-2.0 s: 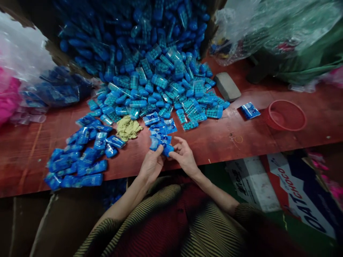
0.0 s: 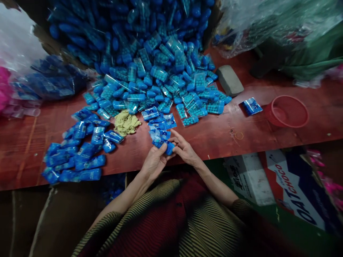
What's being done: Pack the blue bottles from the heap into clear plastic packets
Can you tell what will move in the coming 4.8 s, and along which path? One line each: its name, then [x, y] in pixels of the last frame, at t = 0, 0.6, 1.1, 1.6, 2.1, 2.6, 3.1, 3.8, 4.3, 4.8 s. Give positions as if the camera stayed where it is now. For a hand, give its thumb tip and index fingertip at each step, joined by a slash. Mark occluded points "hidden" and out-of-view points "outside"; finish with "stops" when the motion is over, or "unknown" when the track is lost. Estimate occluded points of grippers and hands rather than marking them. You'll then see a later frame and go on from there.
blue bottle with printed sleeve: [166, 146] [165, 145] [165, 144] [162, 140] [162, 144] [165, 145] [114, 139] [102, 144] hidden hidden
left hand: [168, 143]/[170, 141] [168, 143]/[168, 140] [168, 143]/[171, 136] [167, 140]/[168, 138] [162, 139]/[163, 134] [165, 139]/[165, 138] [97, 142]/[113, 132] [160, 137]/[158, 138] [163, 137]/[160, 136] [164, 135]/[162, 137]
right hand: [171, 148]/[169, 129] [170, 147]/[170, 129] [170, 147]/[170, 129] [169, 145]/[169, 135] [167, 151]/[167, 135] [168, 152]/[165, 137] [168, 147]/[164, 139] [164, 140]/[162, 139] [162, 138]/[164, 141] [161, 136]/[163, 142]

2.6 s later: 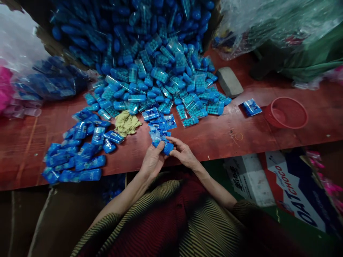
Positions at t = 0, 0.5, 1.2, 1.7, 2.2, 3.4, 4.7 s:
blue bottle with printed sleeve: [165, 146] [114, 140] [102, 145] hidden hidden hidden hidden
blue patterned bottle: [190, 121] [190, 121] [190, 121] [190, 121] [190, 121] [190, 121] [178, 135]
left hand: [165, 140]/[165, 139] [97, 142]/[113, 133] [160, 137]/[157, 139] [163, 137]/[160, 137] [164, 136]/[162, 137] [156, 136]/[157, 142] [154, 139]/[156, 146]
right hand: [168, 152]/[165, 137] [168, 148]/[164, 139] [164, 140]/[161, 140] [162, 138]/[164, 142] [161, 136]/[163, 143] [159, 137]/[157, 131] [174, 139]/[172, 129]

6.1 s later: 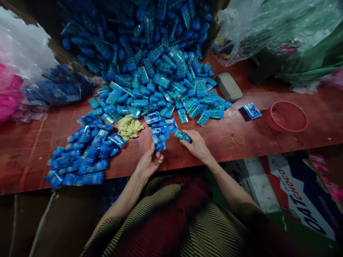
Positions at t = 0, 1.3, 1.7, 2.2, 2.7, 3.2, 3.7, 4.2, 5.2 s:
blue patterned bottle: [183, 136] [175, 148] [170, 147] [165, 148] [167, 151] [169, 149] [168, 152] [167, 150] [164, 149]
left hand: [155, 142]/[156, 149] [155, 142]/[157, 150] [159, 141]/[160, 143] [160, 143]/[162, 138] [166, 149]/[167, 143] [168, 145]/[170, 140] [169, 149]/[171, 145] [171, 148]/[173, 143] [169, 149]/[170, 142]
right hand: [182, 140]/[179, 131] [175, 154]/[170, 143] [171, 152]/[166, 140] [169, 153]/[165, 139] [169, 163]/[167, 134] [173, 157]/[170, 133] [173, 155]/[167, 136] [172, 153]/[169, 134] [169, 152]/[167, 136]

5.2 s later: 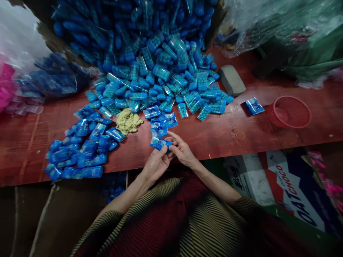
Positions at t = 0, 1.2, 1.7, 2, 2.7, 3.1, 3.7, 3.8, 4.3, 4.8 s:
left hand: [168, 144]/[169, 137] [133, 138]/[128, 129] [148, 139]/[143, 134] [143, 134]/[139, 127] [130, 132]/[126, 124] [158, 143]/[159, 141] [158, 134]/[158, 135] [159, 135]/[158, 135] [159, 131]/[158, 132] [159, 132]/[159, 134]
right hand: [168, 147]/[166, 131] [162, 131]/[163, 134] [163, 130]/[161, 131] [158, 132]/[157, 125] [154, 130]/[152, 126] [163, 128]/[163, 127] [161, 134]/[162, 130] [161, 132]/[165, 135] stops

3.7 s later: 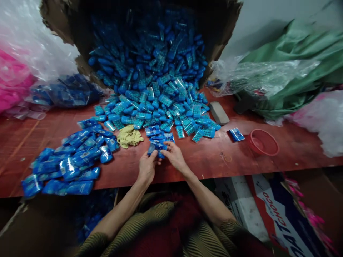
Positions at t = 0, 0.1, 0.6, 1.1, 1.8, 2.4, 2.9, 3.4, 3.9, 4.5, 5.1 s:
blue patterned bottle: [180, 131] [180, 131] [180, 131] [180, 131] [180, 129] [181, 141] [178, 145] [176, 151] [173, 152] [172, 153] [171, 153]
left hand: [159, 150]/[158, 151] [160, 151]/[158, 151] [160, 147]/[158, 148] [161, 148]/[159, 150] [153, 151]/[154, 156] [155, 152]/[158, 156] [156, 153]/[158, 158] [156, 153]/[158, 158] [156, 154]/[158, 158] [156, 154]/[157, 158] [157, 152]/[156, 154]
right hand: [161, 150]/[161, 147] [161, 148]/[164, 152] [163, 147]/[165, 153] [163, 146]/[164, 154] [176, 132]/[179, 128] [181, 144]/[182, 135] [179, 149]/[177, 140] [176, 154]/[171, 147] [175, 157]/[169, 149] [175, 159]/[168, 154] [173, 159]/[168, 151]

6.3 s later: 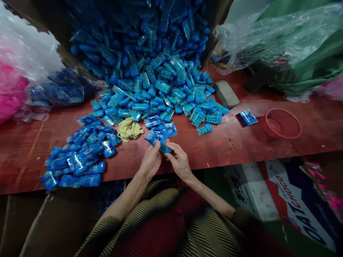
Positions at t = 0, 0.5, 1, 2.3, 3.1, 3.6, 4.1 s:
blue printed plastic sleeve: [154, 141] [158, 141] [159, 145] [156, 148] [161, 149] stops
left hand: [161, 140]/[165, 140] [163, 140]/[165, 140] [167, 148]/[168, 142] [165, 146]/[164, 146] [169, 148]/[171, 148] [172, 153]/[175, 152] [171, 153]/[172, 151]
right hand: [167, 155]/[164, 146] [163, 156]/[162, 146] [169, 157]/[173, 135] [165, 157]/[169, 145] [167, 160]/[166, 142] [168, 165]/[165, 144] [169, 157]/[171, 148]

